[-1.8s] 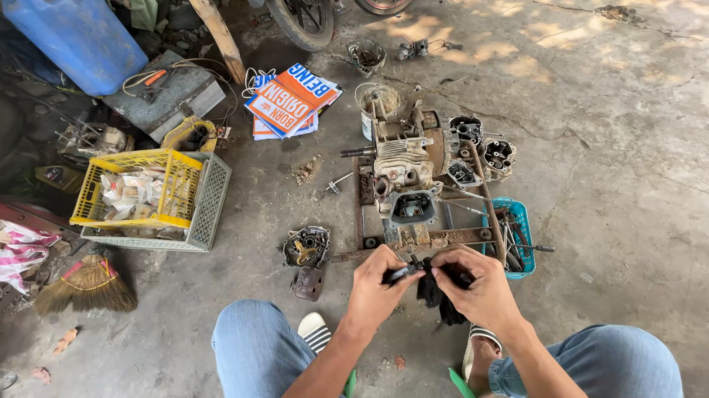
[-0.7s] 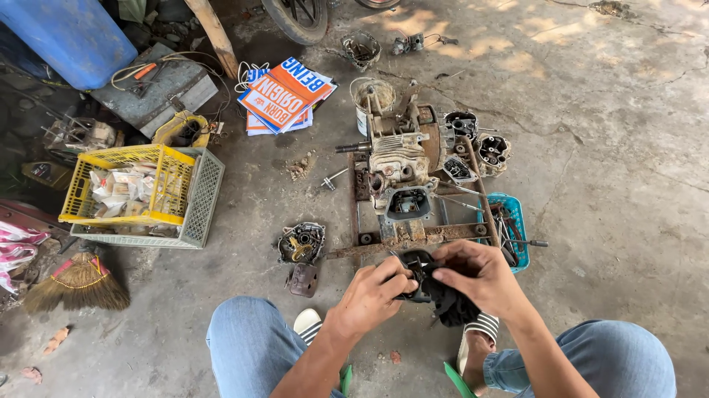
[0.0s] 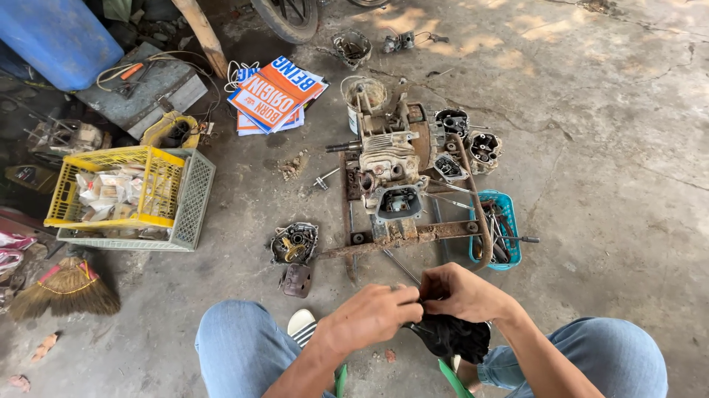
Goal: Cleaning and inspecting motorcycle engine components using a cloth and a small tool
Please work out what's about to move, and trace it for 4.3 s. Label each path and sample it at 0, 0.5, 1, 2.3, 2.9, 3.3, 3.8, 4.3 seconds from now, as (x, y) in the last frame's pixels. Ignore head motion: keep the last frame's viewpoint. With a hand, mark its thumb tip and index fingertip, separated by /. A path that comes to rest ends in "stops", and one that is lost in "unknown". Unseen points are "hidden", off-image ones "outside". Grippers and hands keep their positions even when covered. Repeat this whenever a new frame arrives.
black cloth rag: (454, 335) (452, 333) (427, 284) (434, 251) (395, 256) (398, 251) (409, 270) (398, 307)
small dark metal engine part: (417, 310) (420, 300) (379, 247) (394, 263) (375, 257) (383, 262) (404, 272) (370, 246)
left hand: (407, 314)/(412, 317) (411, 316)/(409, 317) (396, 253)/(384, 250) (379, 245)/(392, 246) (351, 234)/(376, 227) (373, 241)/(398, 232) (395, 255)/(420, 266) (344, 233)/(368, 233)
right hand: (425, 309)/(427, 305) (422, 310)/(426, 301) (425, 251)/(421, 243) (475, 223)/(459, 216) (399, 269)/(387, 247) (395, 269)/(384, 253) (401, 273)/(397, 254) (386, 282)/(377, 270)

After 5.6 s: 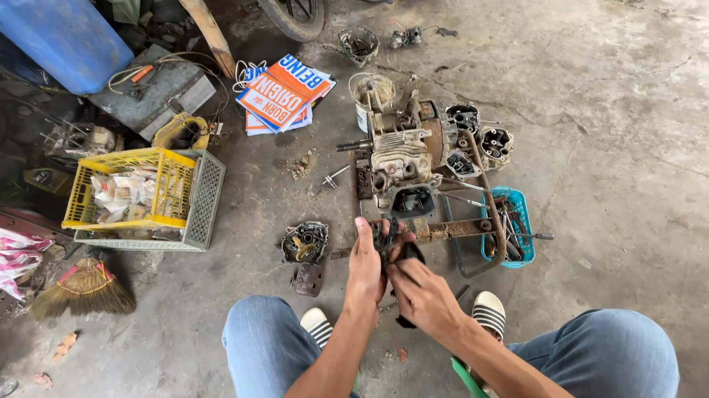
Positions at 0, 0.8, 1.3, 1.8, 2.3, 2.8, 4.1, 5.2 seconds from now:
black cloth rag: (409, 279) (426, 296) (414, 285) (402, 299) (424, 254) (402, 314) (427, 262) (414, 292)
left hand: (357, 221)/(386, 232) (343, 224)/(378, 231) (363, 229)/(391, 243) (350, 224)/(379, 230) (365, 226)/(393, 232) (369, 234)/(396, 242) (336, 234)/(373, 242) (366, 232)/(359, 211)
right hand: (396, 284)/(386, 270) (409, 259)/(403, 255) (394, 282)/(387, 269) (396, 271)/(395, 264) (393, 277)/(389, 261) (398, 259)/(391, 256) (408, 258)/(405, 255) (410, 262)/(412, 253)

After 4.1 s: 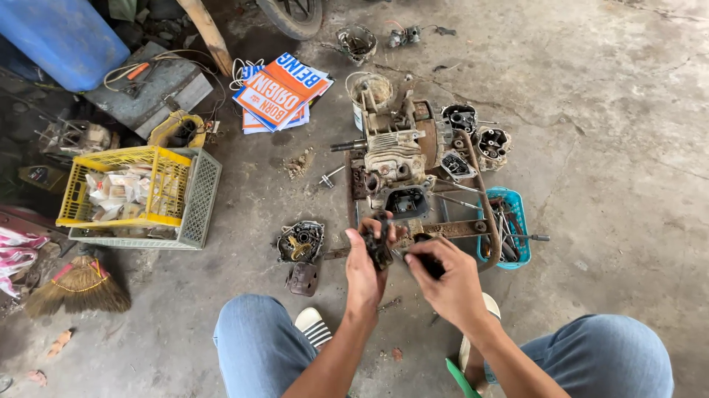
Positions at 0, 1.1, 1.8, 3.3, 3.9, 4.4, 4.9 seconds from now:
black cloth rag: (429, 261) (415, 291) (446, 250) (421, 264) (414, 300) (426, 280) (442, 299)
small dark metal engine part: (378, 244) (376, 239) (404, 250) (396, 259) (393, 256) (398, 262) (404, 268)
left hand: (338, 233)/(374, 241) (367, 231)/(361, 209) (414, 257)/(414, 228) (408, 250)/(417, 248) (400, 244)/(411, 238) (408, 254)/(419, 244) (412, 265)/(423, 249)
right hand: (410, 257)/(406, 255) (412, 261)/(414, 253) (426, 245)/(428, 242) (418, 258)/(420, 242) (413, 255)/(405, 243) (421, 248)/(427, 251) (422, 263)/(416, 262)

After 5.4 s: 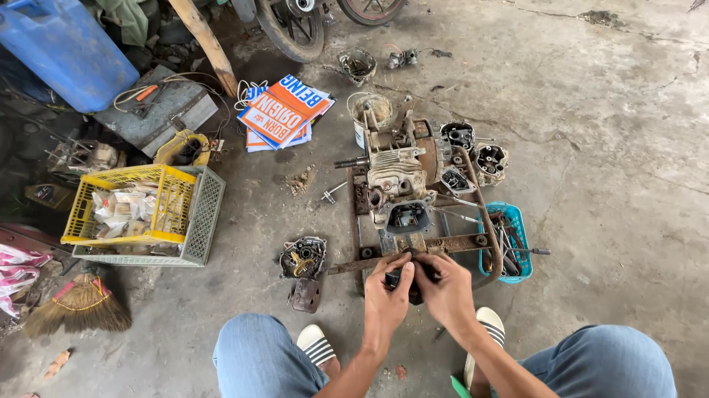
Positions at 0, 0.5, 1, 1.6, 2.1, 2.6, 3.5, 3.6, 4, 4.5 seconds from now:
black cloth rag: (422, 281) (428, 312) (404, 329) (422, 298) (416, 286) (409, 309) (404, 303) (404, 306) (437, 305) (405, 299)
small dark metal engine part: (397, 276) (395, 280) (396, 283) (393, 281) (382, 273) (385, 272) (380, 270) (379, 270) (392, 270) (382, 271)
left hand: (412, 268)/(412, 257) (406, 271)/(406, 279) (407, 273)/(411, 274) (402, 272)/(411, 276) (391, 262)/(396, 267) (394, 262)/(400, 269) (381, 261)/(387, 268) (381, 261)/(387, 269) (385, 256)/(389, 266) (387, 259)/(390, 271)
right hand: (416, 269)/(414, 260) (417, 274)/(423, 271) (416, 267)/(411, 270) (423, 273)/(422, 263) (415, 269)/(412, 258) (412, 289)/(400, 273) (400, 276)/(393, 268) (402, 279)/(392, 266) (445, 262)/(442, 253) (413, 278)/(407, 261)

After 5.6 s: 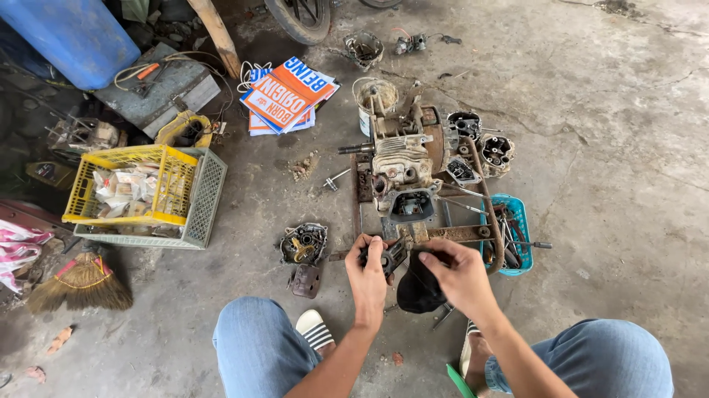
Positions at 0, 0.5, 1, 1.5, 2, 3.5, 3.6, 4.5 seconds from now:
black cloth rag: (421, 286) (404, 309) (427, 298) (429, 259) (417, 303) (422, 301) (420, 304) (415, 289)
small dark metal engine part: (387, 256) (379, 262) (380, 252) (370, 250) (388, 256) (409, 269) (410, 266) (405, 261)
left hand: (375, 241)/(381, 255) (386, 251)/(387, 258) (374, 235)/(379, 245) (389, 242)/(375, 243) (411, 266)/(388, 246) (413, 270)/(420, 259) (412, 269)/(420, 259) (400, 254)/(411, 244)
right hand: (423, 260)/(421, 254) (404, 280)/(391, 268) (444, 246)/(434, 260) (449, 241)/(444, 234) (417, 254)/(422, 236) (429, 263)/(427, 261) (425, 263)/(426, 260) (420, 269)/(417, 252)

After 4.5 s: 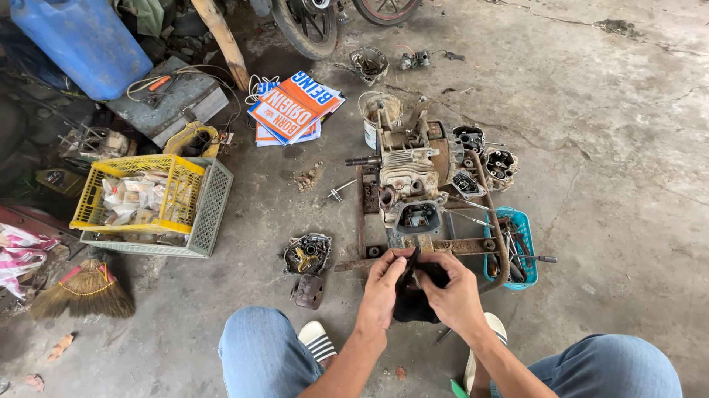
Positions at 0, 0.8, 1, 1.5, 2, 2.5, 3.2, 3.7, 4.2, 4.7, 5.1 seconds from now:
black cloth rag: (418, 298) (428, 325) (442, 323) (437, 307) (423, 298) (428, 310) (427, 303) (427, 306) (429, 311) (438, 301) (404, 322)
small dark metal engine part: (408, 271) (392, 268) (374, 259) (402, 274) (409, 272) (409, 274) (401, 266) (407, 274) (411, 278) (396, 273) (397, 256)
left hand: (403, 264)/(413, 254) (386, 253)/(395, 245) (384, 287)/(382, 260) (399, 263)/(404, 251) (405, 271)/(410, 252) (414, 277)/(420, 260) (395, 262)/(397, 246) (416, 279)/(421, 261) (416, 284)/(425, 272) (389, 259)/(396, 253) (389, 253)/(392, 238)
right hand: (422, 279)/(419, 261) (416, 281)/(408, 274) (452, 260)/(444, 255) (428, 269)/(427, 267) (429, 267)/(426, 259) (429, 274)/(428, 264) (439, 253)/(438, 246) (427, 269)/(428, 260) (431, 283)/(433, 275) (443, 260)/(433, 244) (401, 279)/(396, 275)

